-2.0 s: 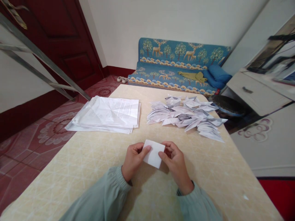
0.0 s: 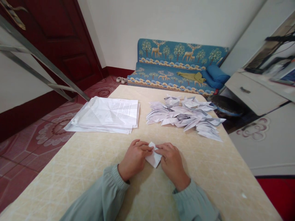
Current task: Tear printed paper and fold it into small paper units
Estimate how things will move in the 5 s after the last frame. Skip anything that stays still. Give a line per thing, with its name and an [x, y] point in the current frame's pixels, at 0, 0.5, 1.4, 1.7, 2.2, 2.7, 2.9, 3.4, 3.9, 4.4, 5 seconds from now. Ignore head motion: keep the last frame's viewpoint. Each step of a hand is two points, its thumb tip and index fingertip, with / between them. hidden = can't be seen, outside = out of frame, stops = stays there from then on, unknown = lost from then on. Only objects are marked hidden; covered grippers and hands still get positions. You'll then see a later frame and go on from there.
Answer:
small folded white paper: [153, 155] [149, 149] [149, 151] [152, 147] stops
left hand: [146, 156]/[156, 154] [158, 160]/[161, 156] [154, 166]/[158, 160] [151, 160]/[156, 156] [148, 163]/[153, 151] [146, 154]/[152, 149] [148, 151]/[152, 150] [149, 144]/[149, 145] [148, 142]/[146, 145] stops
right hand: [164, 155]/[153, 151] [155, 152]/[147, 147] [158, 152]/[152, 142] [166, 154]/[157, 147] [158, 157]/[155, 146] [158, 152]/[154, 148] [157, 152]/[154, 152] [158, 145]/[159, 148] [158, 144]/[160, 147] [156, 145]/[158, 148] [154, 143]/[157, 146]

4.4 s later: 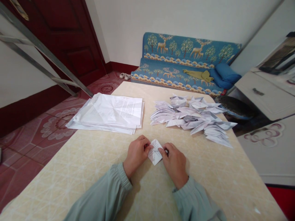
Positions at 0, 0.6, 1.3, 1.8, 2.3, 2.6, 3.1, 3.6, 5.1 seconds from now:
small folded white paper: [155, 152] [155, 152] [155, 151] [155, 154] [155, 157] [155, 157] [155, 159] [151, 161] [157, 149]
left hand: [151, 146]/[150, 148] [151, 144]/[150, 147] [152, 144]/[150, 145] [154, 147]/[151, 149] [153, 147]/[151, 150] [154, 148]/[155, 148] [155, 149]/[154, 144] [151, 145]/[148, 151] [154, 149]/[159, 150]
right hand: [161, 149]/[163, 151] [159, 145]/[162, 150] [160, 145]/[163, 150] [155, 147]/[157, 143] [156, 148]/[157, 149] [156, 149]/[156, 148] [157, 148]/[157, 152] [159, 151]/[161, 157] [159, 147]/[156, 149]

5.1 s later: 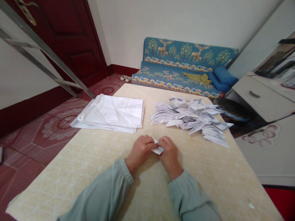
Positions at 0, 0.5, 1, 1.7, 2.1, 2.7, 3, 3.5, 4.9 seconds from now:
left hand: [154, 147]/[158, 148] [152, 153]/[155, 154] [145, 149]/[151, 153] [150, 143]/[150, 144] [151, 143]/[149, 143] [149, 142]/[147, 145] [149, 144]/[149, 137] [152, 145]/[152, 143] [151, 141]/[152, 138]
right hand: [159, 145]/[156, 147] [163, 154]/[154, 153] [158, 151]/[154, 150] [158, 145]/[160, 148] [158, 143]/[160, 147] [158, 144]/[160, 140] [157, 145]/[159, 143] [157, 147]/[159, 148] [157, 144]/[157, 143]

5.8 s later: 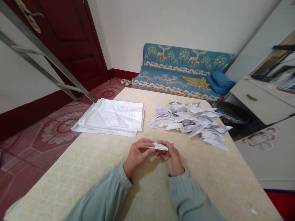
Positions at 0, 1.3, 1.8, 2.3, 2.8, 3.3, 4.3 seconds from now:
small folded white paper: [158, 147] [154, 149] [147, 161] [145, 164] [154, 155] [159, 153] [157, 148]
left hand: [155, 149]/[156, 147] [154, 151]/[151, 152] [152, 153]/[149, 153] [152, 148]/[149, 154] [154, 151]/[150, 157] [160, 158]/[151, 163] [152, 147]/[149, 157]
right hand: [169, 143]/[159, 143] [155, 152]/[155, 159] [151, 157]/[154, 165] [150, 156]/[155, 165] [157, 149]/[159, 157] [160, 147]/[160, 149] [160, 147]/[161, 157]

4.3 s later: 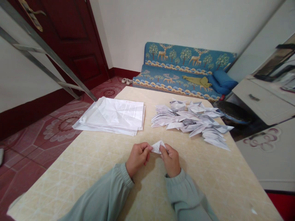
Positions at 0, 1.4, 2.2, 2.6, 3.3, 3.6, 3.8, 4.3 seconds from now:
small folded white paper: [157, 147] [153, 143] [154, 146] [152, 147] [153, 145] [151, 147] [155, 149] [156, 150]
left hand: [152, 146]/[150, 156] [147, 139]/[149, 140] [149, 142]/[150, 140] [148, 143]/[149, 139] [155, 151]/[155, 148] [154, 147]/[151, 149] [155, 149]/[153, 152] [155, 150]/[154, 149]
right hand: [160, 146]/[162, 156] [156, 150]/[154, 145] [160, 146]/[161, 138] [160, 146]/[158, 142] [157, 149]/[157, 158] [156, 148]/[155, 149] [157, 147]/[157, 144] [158, 146]/[156, 144]

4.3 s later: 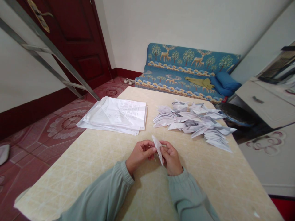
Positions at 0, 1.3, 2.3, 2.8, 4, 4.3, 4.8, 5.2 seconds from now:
small folded white paper: [158, 149] [152, 151] [156, 150] [154, 155] [156, 147] [157, 147] [164, 157] [167, 157]
left hand: [157, 149]/[156, 149] [151, 149]/[154, 147] [159, 153]/[156, 151] [157, 151]/[155, 145] [152, 142]/[151, 147] [157, 147]/[156, 150] [161, 157]/[159, 159] [165, 166]/[168, 166]
right hand: [161, 146]/[158, 144] [161, 151]/[155, 146] [159, 149]/[157, 141] [156, 151]/[154, 154] [162, 147]/[159, 150] [163, 148]/[161, 149] [161, 151]/[163, 158] [165, 151]/[167, 151]

